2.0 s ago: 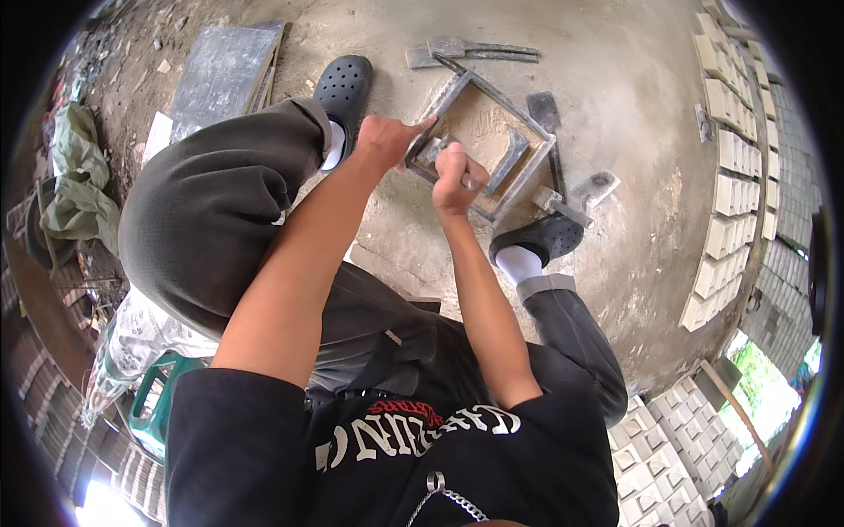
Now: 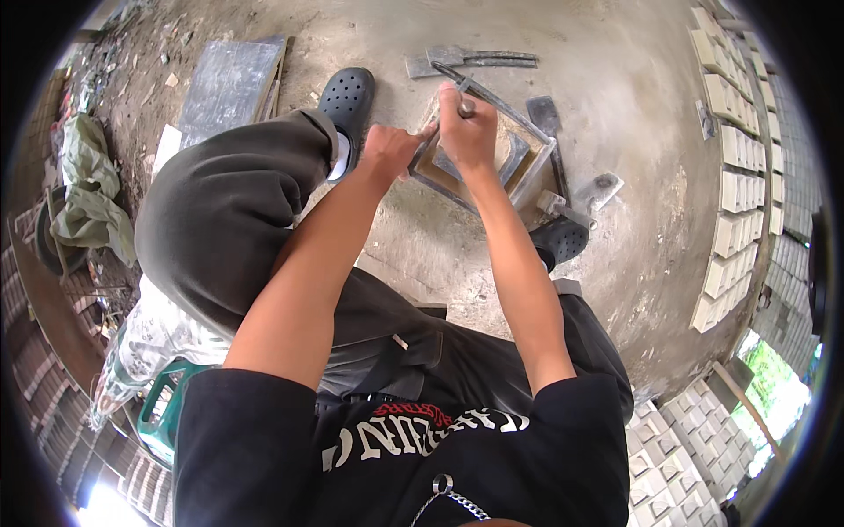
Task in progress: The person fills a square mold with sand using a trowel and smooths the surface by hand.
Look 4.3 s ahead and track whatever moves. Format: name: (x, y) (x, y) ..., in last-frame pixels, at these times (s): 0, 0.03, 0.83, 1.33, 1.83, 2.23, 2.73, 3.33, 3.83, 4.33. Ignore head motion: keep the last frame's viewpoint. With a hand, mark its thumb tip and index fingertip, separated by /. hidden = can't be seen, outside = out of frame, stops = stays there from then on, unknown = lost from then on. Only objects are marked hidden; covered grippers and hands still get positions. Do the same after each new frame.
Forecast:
green-handled brush: (464, 108) (463, 110) (442, 173) (525, 126) (513, 124) (508, 122) (516, 120) (509, 126) (563, 235) (538, 233)
left hand: (406, 174)/(407, 152) (406, 173)/(406, 152) (406, 173)/(435, 124) (407, 173)/(437, 124) (424, 154)/(433, 139) (429, 158)/(427, 159) (430, 157)/(427, 157) (424, 161)/(430, 146) (408, 169)/(429, 116) (473, 194)/(479, 139)
right hand: (441, 88)/(442, 118) (441, 91)/(443, 120) (431, 150)/(434, 171) (555, 86)/(550, 124) (534, 99)/(524, 126) (528, 94)/(519, 122) (546, 97)/(535, 125) (518, 96)/(513, 126) (598, 203)/(576, 231) (558, 253)/(549, 237)

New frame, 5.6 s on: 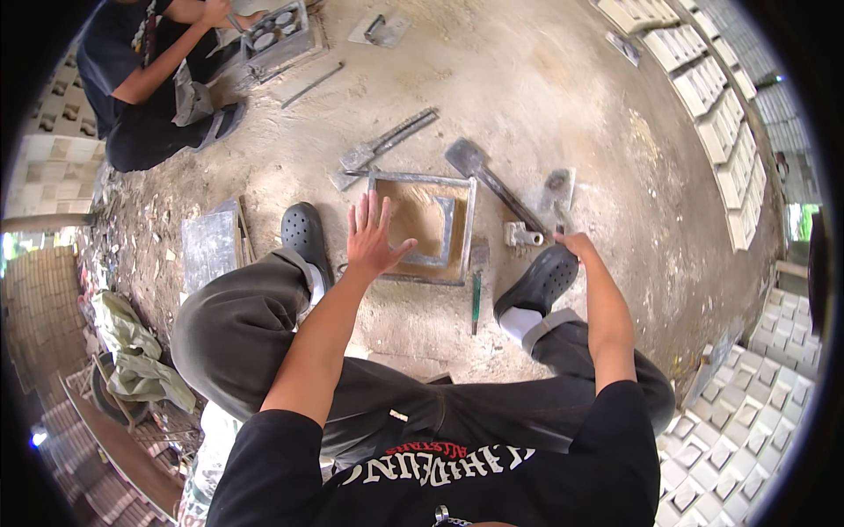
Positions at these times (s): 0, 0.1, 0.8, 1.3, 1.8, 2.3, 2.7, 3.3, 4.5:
square-bladed metal trowel: (559, 195) (559, 195) (493, 108) (433, 42) (427, 28) (430, 18) (435, 8) (439, 31) outside
left hand: (414, 243)/(388, 198) (410, 237)/(379, 192) (417, 229)/(400, 177) (414, 234)/(400, 190) (414, 234)/(401, 195) (415, 236)/(406, 200) (415, 238)/(406, 201) (413, 234)/(402, 195) (416, 240)/(409, 205)
right hand: (553, 237)/(566, 245) (552, 236)/(562, 244) (511, 138)/(515, 130) (445, 59)/(446, 58) (439, 37)/(439, 41) (438, 23)/(443, 24) (437, 15)/(441, 21) (458, 52)/(461, 45) outside

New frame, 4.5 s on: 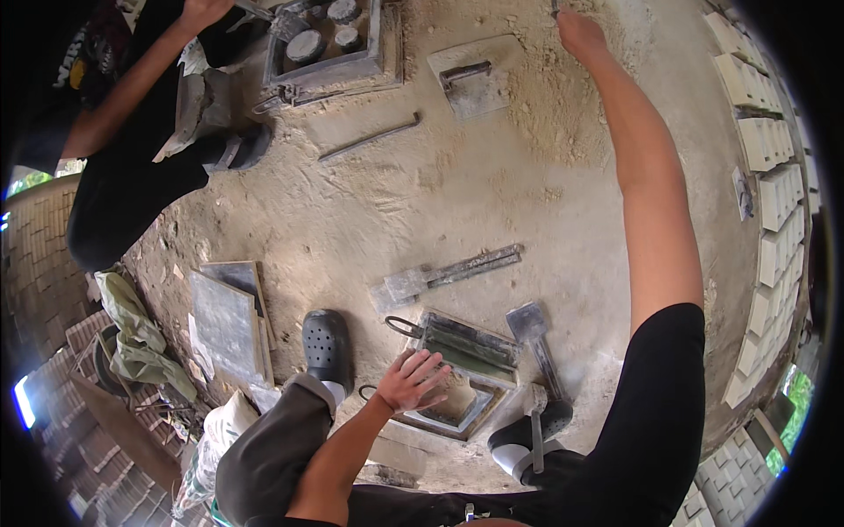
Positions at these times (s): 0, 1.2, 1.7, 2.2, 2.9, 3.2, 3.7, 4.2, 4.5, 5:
square-bladed metal trowel: (555, 7) (557, 148) (586, 102) (590, 101) (557, 129) (556, 128) (565, 124) (556, 127) (551, 129) (594, 152)
right hand: (559, 19)/(563, 24) (569, 170)/(563, 167) (577, 150)/(584, 138) (594, 146)/(599, 133) (567, 139)/(563, 142) (561, 139)/(555, 145) (569, 124)/(564, 141) (567, 135)/(566, 150) (547, 132)/(544, 145) (596, 186)/(603, 175)

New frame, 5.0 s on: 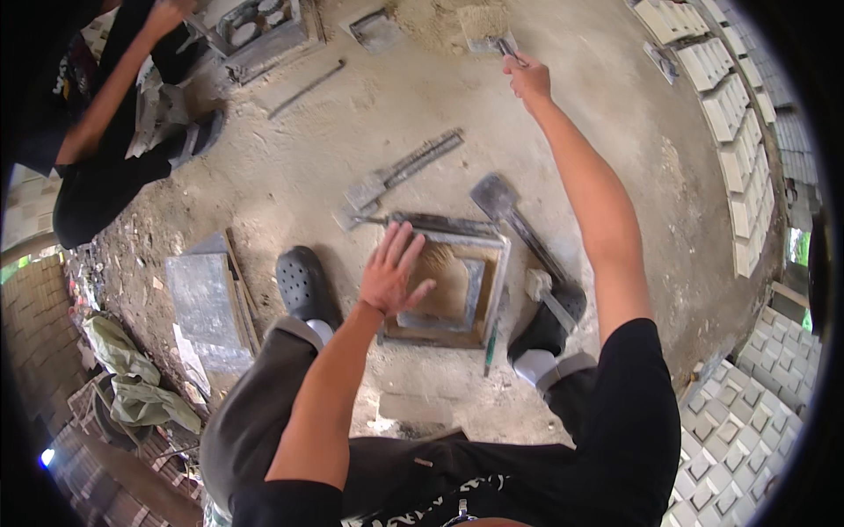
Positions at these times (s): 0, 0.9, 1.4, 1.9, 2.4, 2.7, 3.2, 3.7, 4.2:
square-bladed metal trowel: (491, 36) (476, 308) (467, 309) (470, 316) (452, 305) (480, 328) (509, 324) (503, 317) (506, 317)
left hand: (429, 283)/(418, 236) (355, 230)/(380, 218) (383, 259)/(384, 243) (426, 308)/(390, 267) (416, 300)/(384, 260) (418, 283)/(406, 246) (452, 312)/(454, 269) (437, 274)/(419, 230) (439, 264)/(438, 255)
right hand: (502, 58)/(508, 53) (525, 345)/(525, 322) (499, 344)/(504, 322) (508, 349)/(513, 328) (492, 337)/(497, 316) (514, 355)/(517, 332) (535, 364)/(540, 342) stops

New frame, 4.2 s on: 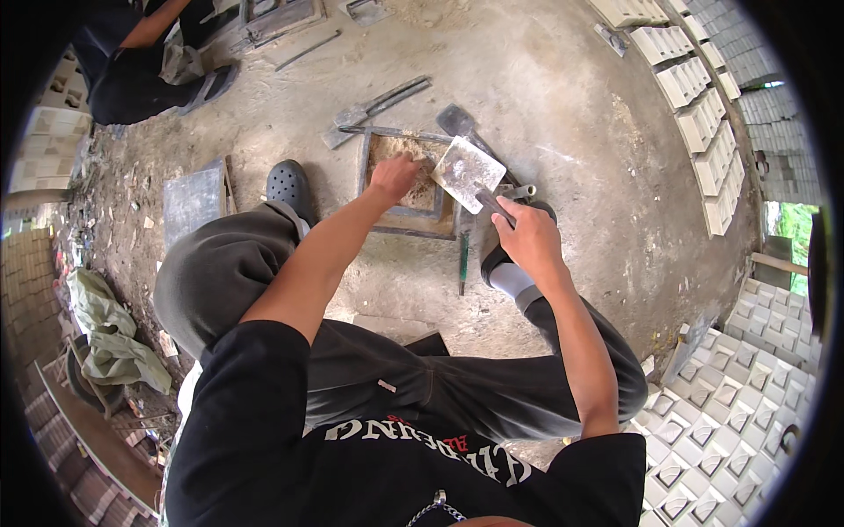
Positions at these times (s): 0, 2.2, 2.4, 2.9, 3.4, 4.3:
square-bladed metal trowel: (471, 177) (447, 67) (419, 42) (426, 18) (468, 38) (482, 197)
left hand: (415, 174)/(414, 169) (418, 221)/(418, 174) (414, 225)/(414, 180) (413, 223)/(411, 182) (413, 217)/(409, 170) (457, 227)/(438, 168)
right hand: (500, 216)/(504, 202) (463, 81)/(465, 84) (435, 51)/(437, 53) (432, 25)/(436, 27) (508, 72)/(509, 67) (532, 221)/(529, 207)

